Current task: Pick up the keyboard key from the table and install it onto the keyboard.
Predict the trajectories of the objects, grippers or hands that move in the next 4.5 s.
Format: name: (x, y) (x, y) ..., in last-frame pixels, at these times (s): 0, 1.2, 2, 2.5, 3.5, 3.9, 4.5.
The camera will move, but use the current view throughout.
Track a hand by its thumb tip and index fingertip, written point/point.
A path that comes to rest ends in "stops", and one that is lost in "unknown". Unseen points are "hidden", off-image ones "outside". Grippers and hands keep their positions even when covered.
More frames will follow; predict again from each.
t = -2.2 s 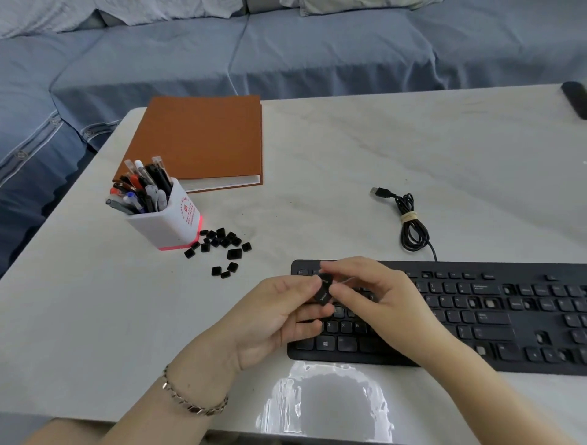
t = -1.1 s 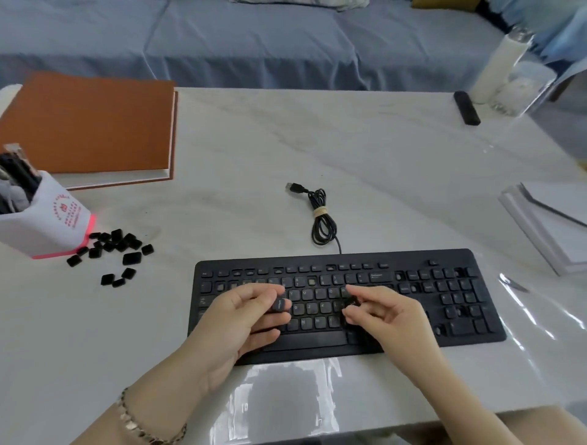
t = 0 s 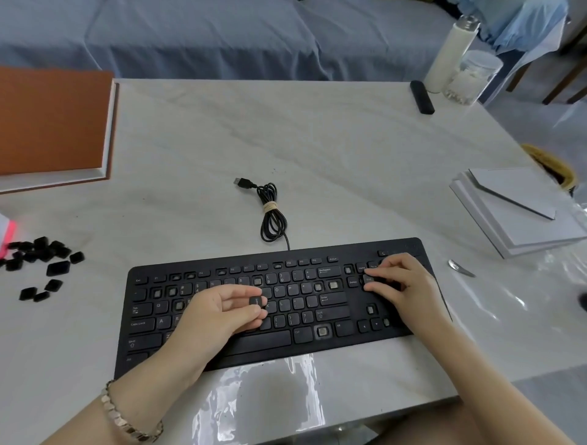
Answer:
black square keycap: (256, 302) hidden hidden (351, 266) (353, 267) (348, 268) (342, 269)
left hand: (260, 311)/(264, 294) (277, 284)/(276, 277) (342, 261)/(344, 247) (346, 275)/(348, 271) (349, 272)/(350, 270) (348, 275)/(347, 273) (349, 274)/(352, 264)
right hand: (364, 284)/(362, 268) (373, 276)/(367, 264) (394, 256)/(391, 236) (397, 256)/(392, 238) (396, 255)/(391, 238) (396, 256)/(391, 239) (387, 259)/(381, 240)

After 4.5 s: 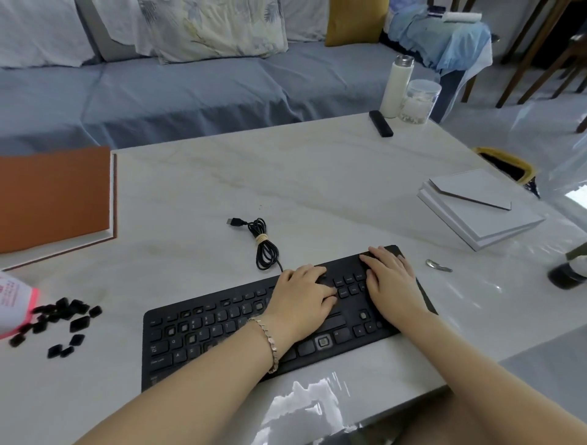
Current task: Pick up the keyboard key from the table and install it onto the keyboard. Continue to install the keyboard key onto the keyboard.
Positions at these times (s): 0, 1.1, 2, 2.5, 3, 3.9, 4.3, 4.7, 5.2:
small black keycap: (67, 351) (70, 344) (96, 333) (126, 325) (257, 322) (227, 298) (225, 301) (222, 302) hidden
black square keycap: (54, 350) outside (15, 357) (112, 340) (182, 334) (169, 346) stops
left hand: (336, 286)/(339, 278) (5, 366)/(14, 370) (20, 361)/(31, 342) (117, 352)/(124, 332) (196, 340)/(189, 322) (185, 352)/(177, 336) stops
right hand: (369, 268)/(361, 252) (71, 340)/(53, 340) (93, 348)/(81, 330) (118, 349)/(113, 318) (255, 332)/(246, 321) (223, 303)/(219, 295) (222, 306)/(218, 298) (222, 310)/(223, 305) (226, 304)/(221, 301)

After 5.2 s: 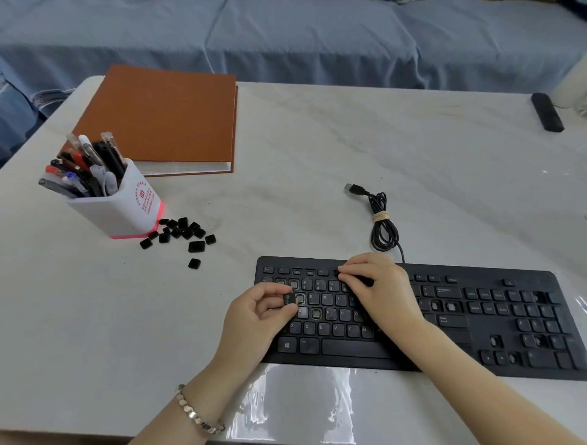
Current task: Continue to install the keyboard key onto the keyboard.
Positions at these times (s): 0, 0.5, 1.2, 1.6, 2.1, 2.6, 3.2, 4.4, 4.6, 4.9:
black square keycap: (290, 298) (289, 298) (286, 281) (291, 283) stops
left hand: (296, 306)/(294, 289) (296, 307)/(294, 291) (292, 284)/(295, 275) (300, 288)/(301, 276) (299, 289)/(302, 278) (298, 287)/(303, 275) (297, 289)/(302, 277) (300, 278)/(300, 277) (298, 280)/(276, 252) (298, 276)/(276, 258)
right hand: (340, 274)/(336, 269) (339, 274)/(334, 271) (347, 280)/(344, 260) stops

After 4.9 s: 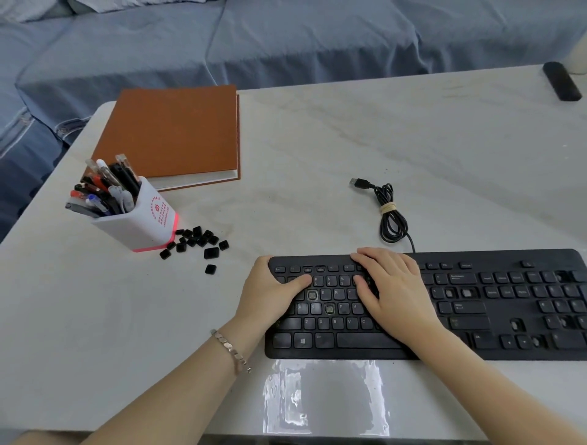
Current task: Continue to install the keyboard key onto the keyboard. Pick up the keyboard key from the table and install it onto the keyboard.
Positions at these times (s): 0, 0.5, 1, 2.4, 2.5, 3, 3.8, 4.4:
wide black keycap: (212, 253) (212, 253) (212, 253) (276, 260) (289, 267) (354, 297) (487, 337) (476, 344)
black square keycap: (210, 269) (210, 269) (200, 278) (215, 307) (230, 310) (276, 308) (334, 321) (333, 322)
left hand: (309, 273)/(286, 258) (266, 272)/(264, 261) (207, 277)/(210, 275) (221, 307)/(228, 296) (237, 312)/(246, 302) (281, 315)/(286, 299) (329, 323)/(342, 316) (329, 325)/(340, 317)
right hand: (357, 273)/(353, 257) (357, 273)/(352, 259) (278, 256)/(267, 251) (279, 254)/(261, 247) (293, 263)/(276, 252) (347, 304)/(336, 286) (473, 345)/(476, 318) (463, 360)/(475, 340)

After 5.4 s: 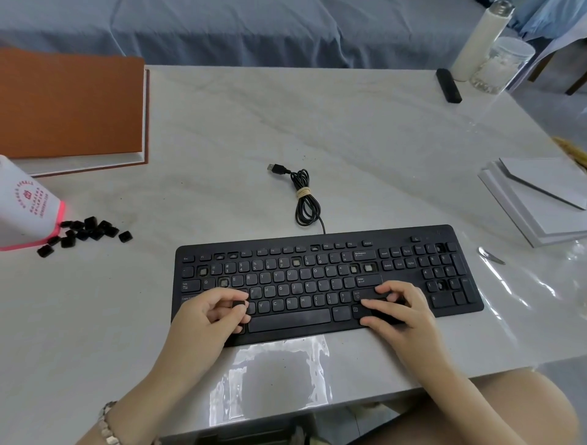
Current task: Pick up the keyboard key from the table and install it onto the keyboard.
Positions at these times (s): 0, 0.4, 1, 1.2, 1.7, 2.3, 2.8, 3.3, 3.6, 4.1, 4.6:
black square keycap: (239, 306) (240, 305) (240, 304) (240, 304) (239, 305) (239, 304) (256, 299) (319, 300) (361, 297) (442, 305) (425, 304)
left hand: (241, 308)/(250, 300) (241, 308)/(250, 299) (240, 307)/(249, 298) (241, 309)/(249, 299) (242, 307)/(250, 298) (243, 310)/(249, 297) (261, 311)/(265, 289) (333, 308)/(332, 296) (343, 305)/(348, 279) (323, 285)/(316, 260) (322, 285)/(316, 260)
right hand: (362, 316)/(359, 296) (361, 314)/(359, 292) (363, 315)/(358, 303) (360, 316)/(352, 307) (362, 319)/(355, 302) (359, 315)/(354, 307) (361, 319)/(354, 311) (322, 300)/(325, 287) (366, 304)/(365, 293) (430, 315)/(431, 293) (419, 312)/(414, 296)

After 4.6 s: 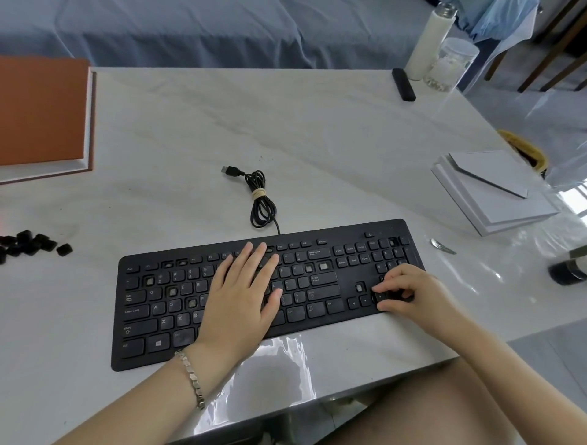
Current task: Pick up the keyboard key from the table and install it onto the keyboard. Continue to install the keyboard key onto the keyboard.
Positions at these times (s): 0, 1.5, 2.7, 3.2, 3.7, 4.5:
black square keycap: hidden hidden outside outside outside (71, 300)
black square keycap: (64, 250) (64, 250) (64, 250) (74, 262) (68, 267) (233, 278)
black square keycap: hidden hidden (10, 274) outside outside outside
left hand: (275, 286)/(272, 261) (275, 288)/(271, 263) outside outside outside/(10, 267) (124, 303)/(120, 291)
right hand: (374, 306)/(368, 291) (380, 307)/(375, 301) (68, 254)/(68, 261) (73, 256)/(72, 264) (73, 265)/(48, 258) (228, 289)/(224, 269)

